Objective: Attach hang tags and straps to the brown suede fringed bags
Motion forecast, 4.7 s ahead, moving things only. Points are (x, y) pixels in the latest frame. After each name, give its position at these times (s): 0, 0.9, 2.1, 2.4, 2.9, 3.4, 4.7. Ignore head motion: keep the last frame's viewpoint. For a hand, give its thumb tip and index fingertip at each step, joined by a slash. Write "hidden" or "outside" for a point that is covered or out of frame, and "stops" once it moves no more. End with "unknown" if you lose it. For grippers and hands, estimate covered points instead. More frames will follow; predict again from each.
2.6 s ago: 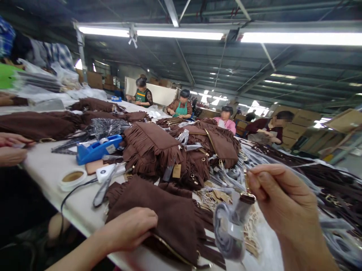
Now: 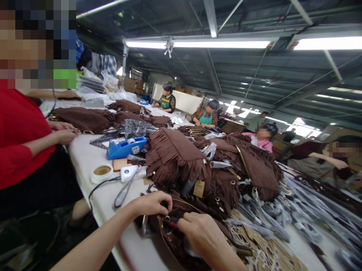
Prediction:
coiled plastic-wrapped strap with gold clasps: (189, 247) (209, 230) (196, 240) (185, 257) (177, 256) (171, 251) (171, 250)
brown suede fringed bag: (184, 230) (184, 235) (186, 235) (194, 241) (184, 229) (183, 228) (188, 230)
left hand: (164, 216)/(169, 215) (159, 220)/(166, 222) (169, 209)/(175, 213) (174, 206)/(177, 213) (182, 231)/(177, 226) (183, 218)/(177, 221) (181, 223)/(178, 221)
right hand: (185, 226)/(183, 232) (176, 219)/(174, 224) (178, 199)/(178, 209) (178, 210)/(180, 216) (187, 205)/(185, 212) (181, 213)/(178, 212) (184, 213)/(178, 219)

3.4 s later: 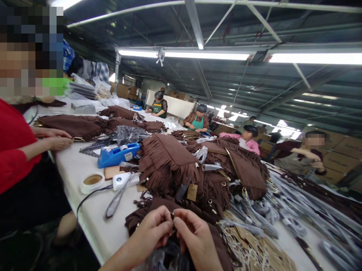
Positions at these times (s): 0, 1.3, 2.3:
left hand: (176, 223)/(171, 227) (174, 229)/(172, 227) (167, 221)/(168, 232)
right hand: (174, 218)/(172, 217) (176, 218)/(172, 225) (172, 221)/(169, 228)

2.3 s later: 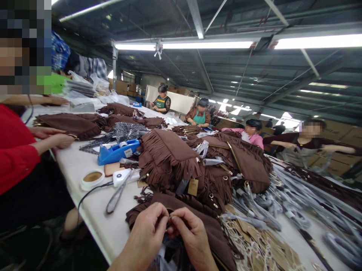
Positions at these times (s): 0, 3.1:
left hand: (166, 216)/(167, 226) outside/(191, 269)
right hand: (171, 216)/(168, 223) outside

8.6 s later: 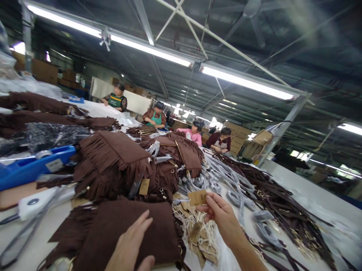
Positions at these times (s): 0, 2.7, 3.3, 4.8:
brown suede fringed bag: hidden (99, 241) (132, 231) (130, 236)
kraft paper hang tag with white string: (197, 198) (113, 231) (109, 258) (102, 254)
right hand: (205, 195)/(202, 196) (104, 229)/(103, 239) (93, 241)/(96, 252) (87, 256)/(85, 270)

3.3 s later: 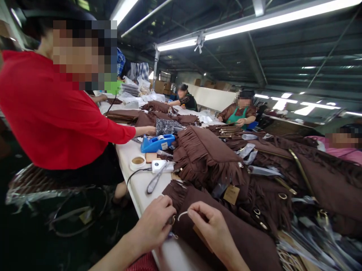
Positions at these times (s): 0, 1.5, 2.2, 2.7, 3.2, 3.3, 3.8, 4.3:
kraft paper hang tag with white string: (201, 236) (196, 228) (189, 230) (188, 229) (189, 229) (190, 229) (215, 249) (213, 253)
left hand: (167, 226)/(176, 223) (169, 222)/(173, 220) (170, 225)/(174, 221) (168, 225)/(174, 221) (169, 227)/(175, 220) (168, 227)/(175, 221) (166, 228)/(174, 223) (167, 218)/(170, 229)
right hand: (189, 211)/(190, 221) (185, 219)/(184, 228) (185, 220)/(182, 228) (184, 220)/(182, 228) (183, 224)/(180, 230) (183, 223)/(179, 231) (181, 226)/(177, 231) (177, 227)/(175, 233)

